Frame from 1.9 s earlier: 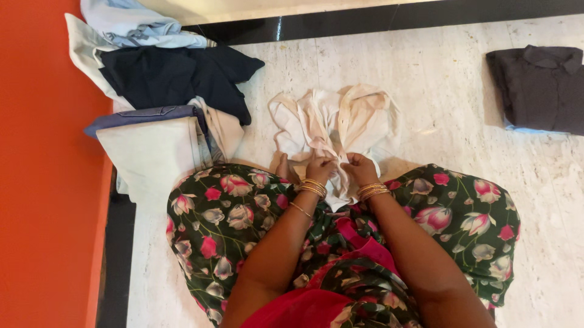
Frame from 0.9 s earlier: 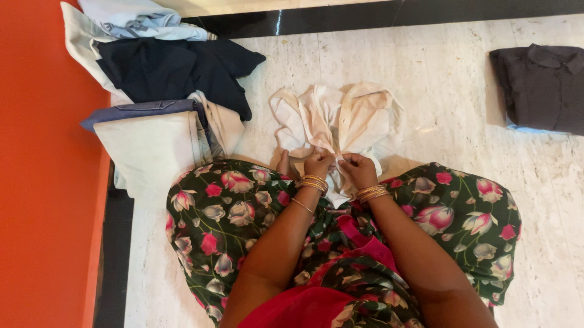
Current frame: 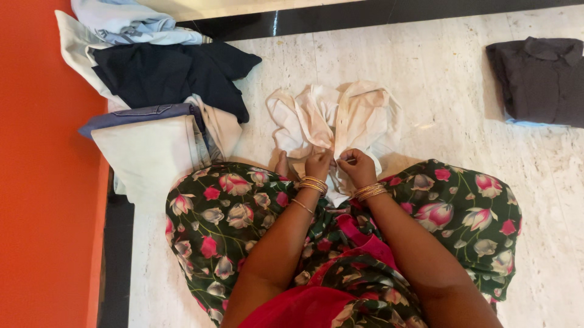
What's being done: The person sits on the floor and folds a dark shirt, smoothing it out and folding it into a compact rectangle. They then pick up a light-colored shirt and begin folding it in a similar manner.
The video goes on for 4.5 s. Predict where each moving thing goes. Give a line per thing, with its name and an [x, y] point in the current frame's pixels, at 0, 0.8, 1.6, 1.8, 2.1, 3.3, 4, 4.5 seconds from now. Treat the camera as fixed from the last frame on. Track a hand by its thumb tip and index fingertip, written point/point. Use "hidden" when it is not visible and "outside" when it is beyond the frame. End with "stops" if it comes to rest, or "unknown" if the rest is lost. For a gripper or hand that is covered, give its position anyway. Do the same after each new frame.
left hand: [334, 154]/[334, 160] [341, 162]/[338, 160] [362, 198]/[361, 189] [352, 187]/[351, 184] [327, 151]/[325, 152] [338, 150]/[337, 153] stops
right hand: [338, 161]/[342, 158] [350, 150]/[352, 145] [355, 150]/[362, 147] [347, 157]/[350, 153] [345, 158]/[347, 157] [346, 155]/[346, 151] [344, 158]/[345, 157] [343, 159]/[343, 155]

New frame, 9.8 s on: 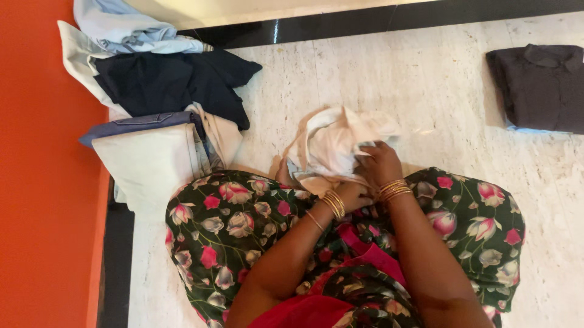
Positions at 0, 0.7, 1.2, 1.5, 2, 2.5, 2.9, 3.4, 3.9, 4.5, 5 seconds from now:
cream button-up shirt: [336, 150] [345, 155] [350, 145] [347, 136] [352, 136] [345, 150] [345, 143] [347, 143] [353, 145] [345, 149] [341, 151]
left hand: [367, 198]/[368, 195] [307, 133]/[304, 138] [314, 110]/[309, 104] [355, 165]/[346, 150] [359, 176]/[355, 171] [362, 192]/[353, 190] [351, 161]/[349, 150] [356, 158]/[350, 156] [353, 151]/[350, 153] [351, 173]/[351, 175] [351, 171]/[351, 173]
right hand: [367, 154]/[364, 144] [391, 132]/[393, 141] [397, 133]/[404, 122] [372, 146]/[381, 132] [386, 136]/[389, 128] [386, 141]/[388, 137] [369, 145]/[374, 129] [378, 146]/[392, 137] [386, 150]/[388, 153] [362, 176]/[363, 173] [360, 178]/[359, 173]

